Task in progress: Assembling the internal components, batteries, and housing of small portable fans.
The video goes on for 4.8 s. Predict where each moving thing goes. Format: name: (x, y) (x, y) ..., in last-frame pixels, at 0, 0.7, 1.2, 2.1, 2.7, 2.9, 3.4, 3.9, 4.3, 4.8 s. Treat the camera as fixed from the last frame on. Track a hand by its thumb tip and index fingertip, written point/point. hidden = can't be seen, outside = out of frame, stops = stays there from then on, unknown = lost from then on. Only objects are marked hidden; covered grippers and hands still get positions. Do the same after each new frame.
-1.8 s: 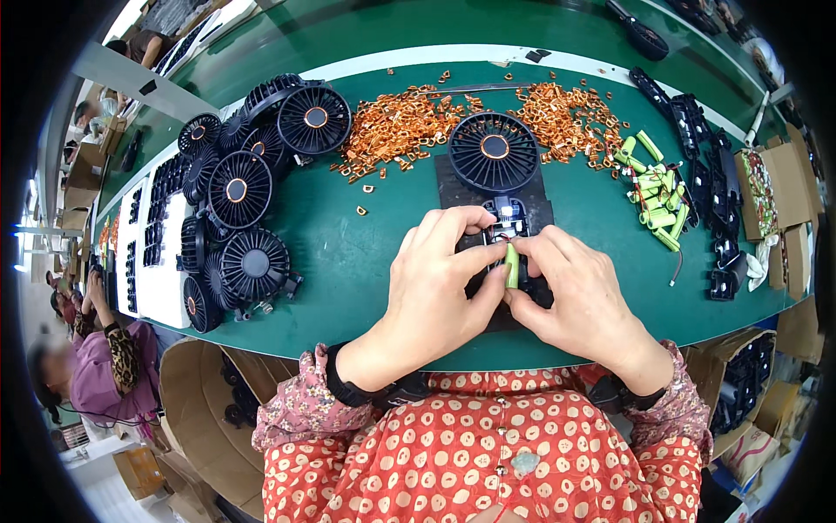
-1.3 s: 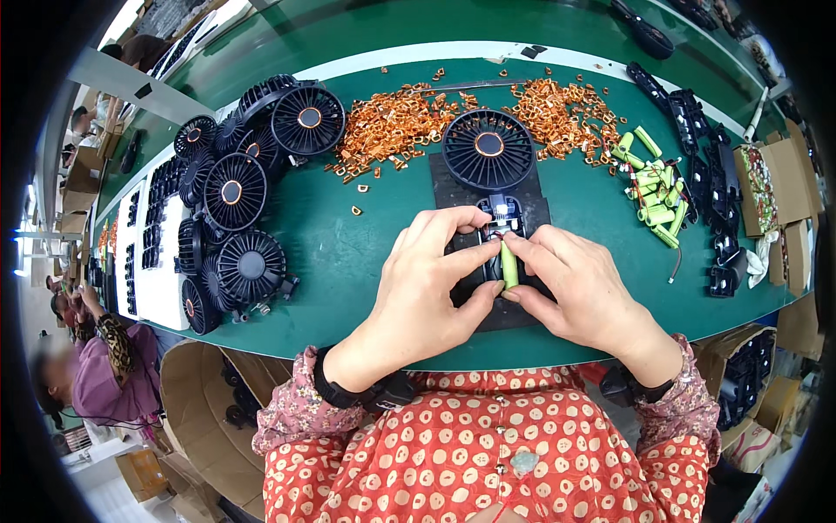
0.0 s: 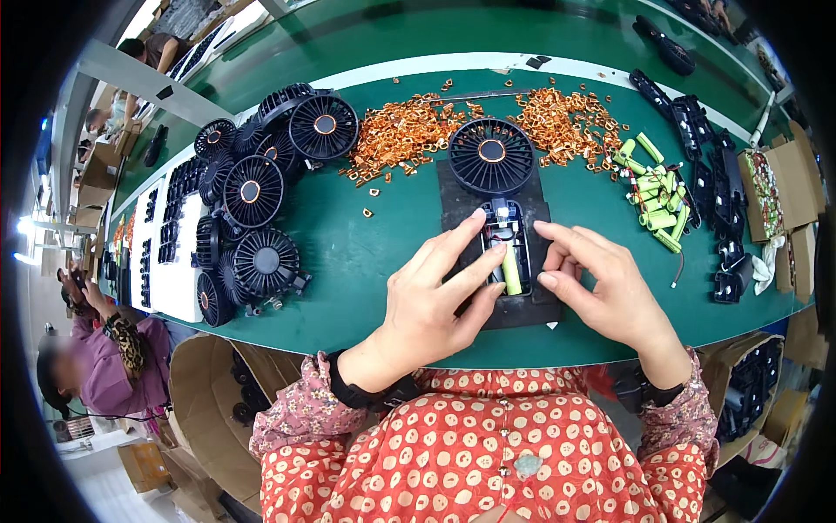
green cylindrical battery: (511, 269) (506, 273) (494, 273) (495, 267) (496, 266) (494, 265) (497, 266) (511, 264) stops
small white adhesive backing paper: hidden hidden (503, 267) hidden hidden hidden (532, 262) hidden hidden hidden
left hand: (491, 283)/(509, 244) (502, 303)/(514, 266) (491, 303)/(492, 261) (497, 293)/(495, 253) (497, 288)/(494, 253) (493, 289)/(494, 251) (495, 292)/(495, 254) (510, 290)/(517, 255) (504, 297)/(518, 263) (488, 293)/(489, 245)
right hand: (553, 281)/(545, 233) (551, 290)/(544, 249) (554, 284)/(558, 264) (528, 278)/(526, 267) (537, 269)/(537, 262) (531, 277)/(528, 265) (561, 263)/(563, 257) (621, 379)/(613, 367) (614, 301)/(609, 293) (577, 303)/(569, 266)

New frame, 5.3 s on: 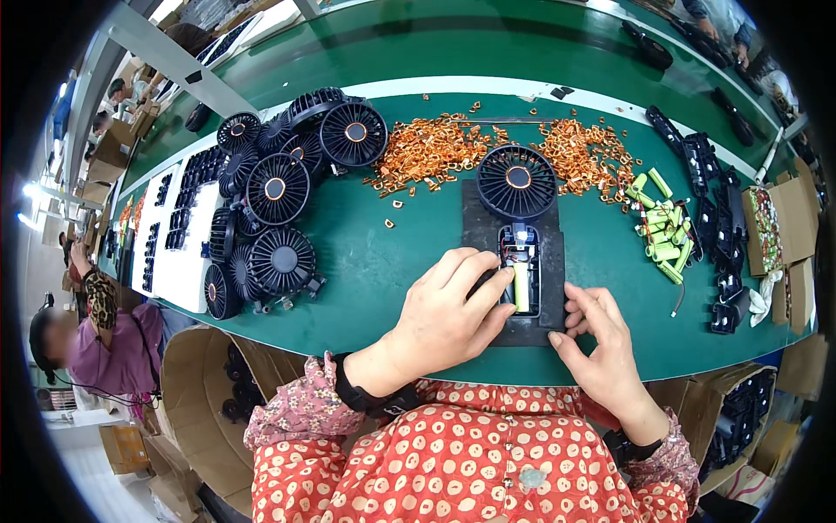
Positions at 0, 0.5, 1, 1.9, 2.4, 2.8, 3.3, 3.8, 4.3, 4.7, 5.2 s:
small orange D-ring: (389, 224) (389, 224) (389, 224) hidden hidden (484, 238) (501, 247) stops
small orange D-ring: hidden hidden hidden hidden hidden hidden hidden (594, 229) (539, 253) stops
left hand: (506, 306)/(519, 267) (504, 308)/(510, 265) (501, 304)/(514, 269) (386, 223)/(385, 214) (414, 228)/(416, 220) (483, 243)/(482, 234) (498, 252)/(493, 246) (496, 246)/(490, 244) (498, 249)/(492, 229) stops
right hand: (563, 338)/(572, 287) (539, 317)/(535, 275) (533, 320)/(528, 280) (597, 260)/(598, 247) (617, 203)/(615, 192) (600, 219)/(607, 216) (598, 232)/(603, 228) (607, 232)/(607, 227) (552, 256)/(556, 252) (554, 254)/(561, 252) (554, 252)/(563, 243)

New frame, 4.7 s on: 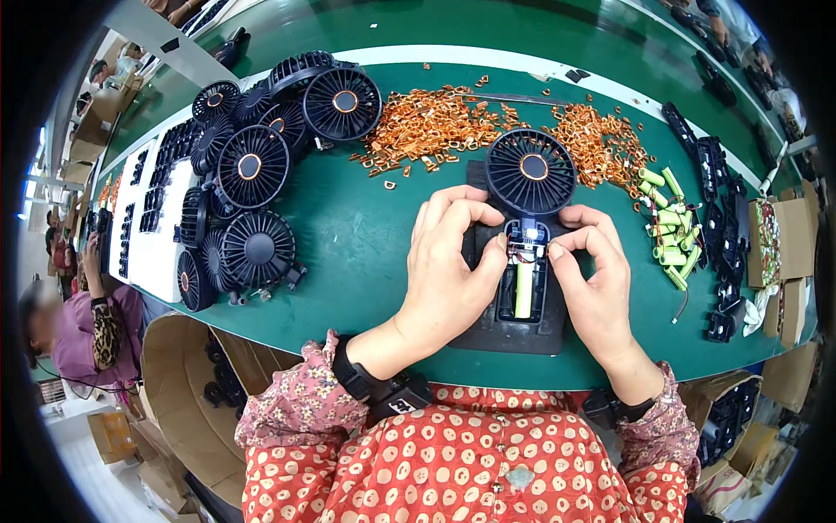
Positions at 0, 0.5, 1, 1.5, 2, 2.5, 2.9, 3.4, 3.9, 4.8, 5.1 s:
dark blue handle front cover: hidden hidden hidden hidden hidden (243, 226) (532, 280) (514, 320) (524, 266) (511, 264) (516, 272)
left hand: (501, 243)/(497, 221) (500, 240)/(498, 222) (491, 226)/(492, 215) (176, 239)/(166, 226) (175, 220)/(145, 220) (283, 263)/(197, 181) (531, 346)/(494, 212) (478, 311)/(485, 304) (536, 305)/(540, 278) (521, 297)/(527, 262) (519, 271)/(494, 211)
right hand: (560, 250)/(567, 248) (558, 246)/(570, 238) (571, 228)/(574, 223) (602, 209)/(599, 204) (617, 204)/(613, 200) (617, 224)/(579, 207) (591, 261)/(529, 282) (616, 244)/(557, 291) (638, 213)/(595, 236) (532, 236)/(540, 220) (539, 252)/(548, 225)

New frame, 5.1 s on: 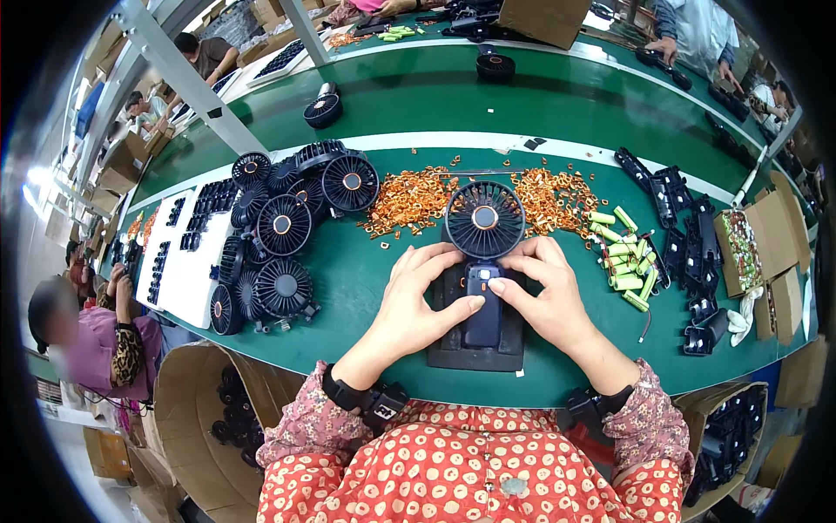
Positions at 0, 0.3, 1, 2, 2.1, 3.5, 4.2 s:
dark blue handheld fan body: (485, 258) (482, 270) (552, 253) (523, 123) (528, 112) (535, 72) (723, 177)
dark blue handle front cover: (483, 305) (484, 315) (524, 301) (500, 172) (503, 166) hidden hidden
left hand: (484, 303)/(465, 259) (481, 298)/(473, 280) (497, 324)/(491, 272) (503, 171)/(513, 188) (504, 162)/(512, 181) (433, 77)/(431, 80) (505, 58)/(506, 63)
right hand: (500, 287)/(508, 267) (501, 315)/(515, 277) (530, 314)/(534, 268) (508, 157)/(505, 166) (508, 149)/(505, 158) (614, 170)/(594, 183) (691, 443)/(690, 430)

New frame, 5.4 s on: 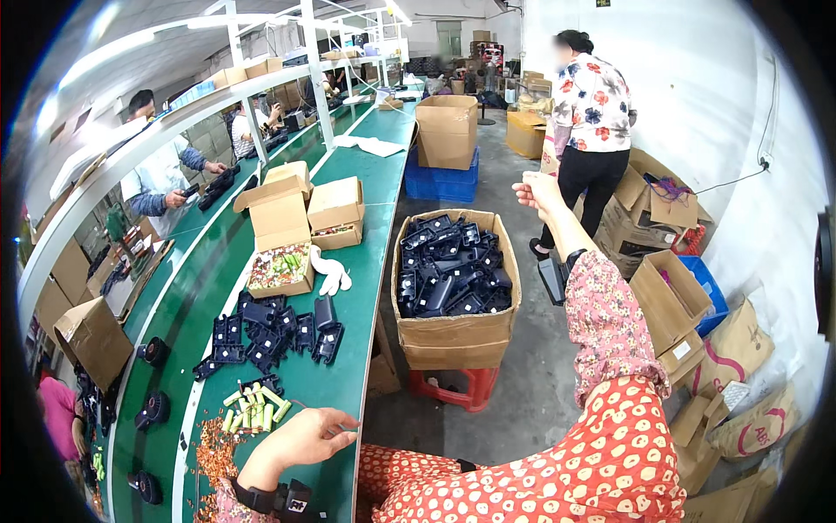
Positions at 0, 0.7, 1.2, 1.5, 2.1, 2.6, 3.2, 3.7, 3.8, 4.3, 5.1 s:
left hand: (361, 438)/(360, 428) (385, 438)/(386, 431) (400, 428)/(401, 423) (401, 443)/(398, 435) (382, 461)/(374, 455) (369, 465)/(363, 460) (362, 450)/(357, 448) (354, 442)/(350, 442) (348, 442)/(345, 443) (332, 447)/(330, 448) outside
right hand: (529, 176)/(524, 176) (526, 161)/(531, 150) (536, 162)/(542, 149) (539, 155)/(546, 141) (517, 139)/(524, 130) (506, 131)/(518, 121) (502, 129)/(510, 119) (493, 130)/(509, 112) (485, 130)/(491, 119) (481, 132)/(477, 131) (362, 354)/(354, 347)

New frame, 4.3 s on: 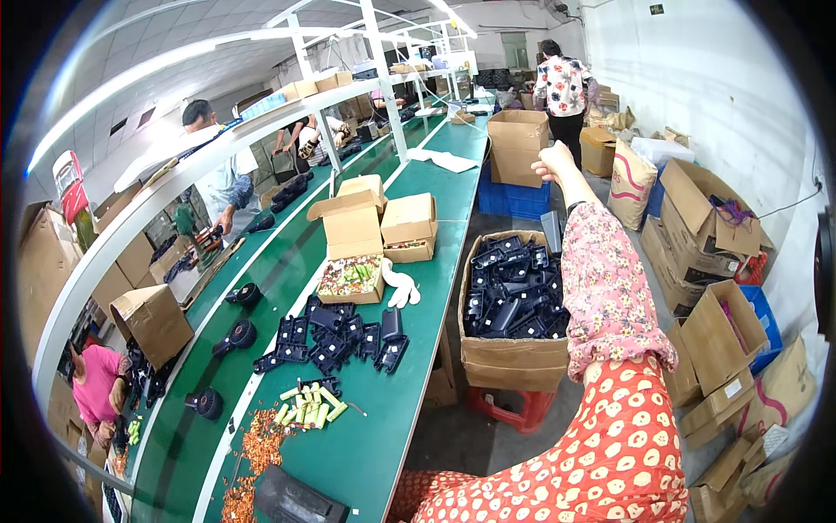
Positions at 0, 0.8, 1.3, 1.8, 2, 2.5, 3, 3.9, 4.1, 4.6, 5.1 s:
dark blue handle back shell: (391, 353) (391, 353) (391, 357) (385, 362) (391, 347) (386, 356) (372, 374) (382, 381) (384, 385) (307, 477) (295, 508)
left hand: (377, 448)/(375, 448) outside outside outside outside outside outside outside outside outside (307, 513)/(299, 506)
right hand: (547, 153)/(543, 151) (420, 365)/(413, 357) (413, 359)/(410, 351) (408, 363)/(401, 354) (397, 356)/(398, 345) (382, 359)/(392, 351) (381, 387)/(388, 375) (393, 395)/(395, 373) (399, 396)/(399, 375) (336, 486)/(318, 463) (332, 514)/(300, 489)

